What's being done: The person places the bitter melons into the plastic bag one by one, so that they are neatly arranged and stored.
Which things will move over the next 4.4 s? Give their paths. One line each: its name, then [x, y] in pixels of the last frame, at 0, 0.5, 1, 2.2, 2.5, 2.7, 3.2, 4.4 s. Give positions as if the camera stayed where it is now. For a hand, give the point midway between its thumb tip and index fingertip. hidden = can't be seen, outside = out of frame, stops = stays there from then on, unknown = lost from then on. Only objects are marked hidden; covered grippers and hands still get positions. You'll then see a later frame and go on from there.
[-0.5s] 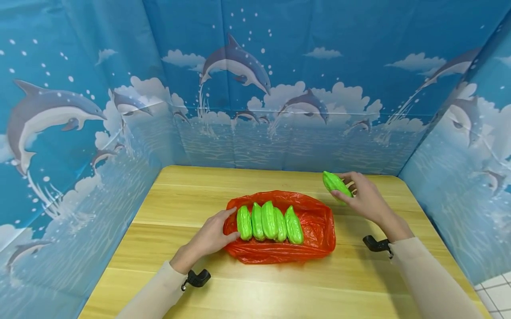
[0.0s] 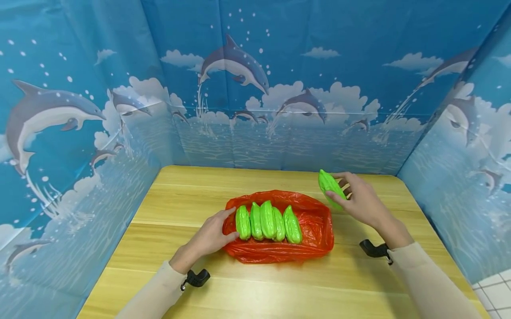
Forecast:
green bitter melon: [331, 189] [327, 193] [318, 201] [304, 211] [301, 212] [298, 213] [292, 216] hidden
right hand: [337, 184] [332, 188] [323, 194] [308, 202] [305, 203] [302, 204] [296, 207] unknown

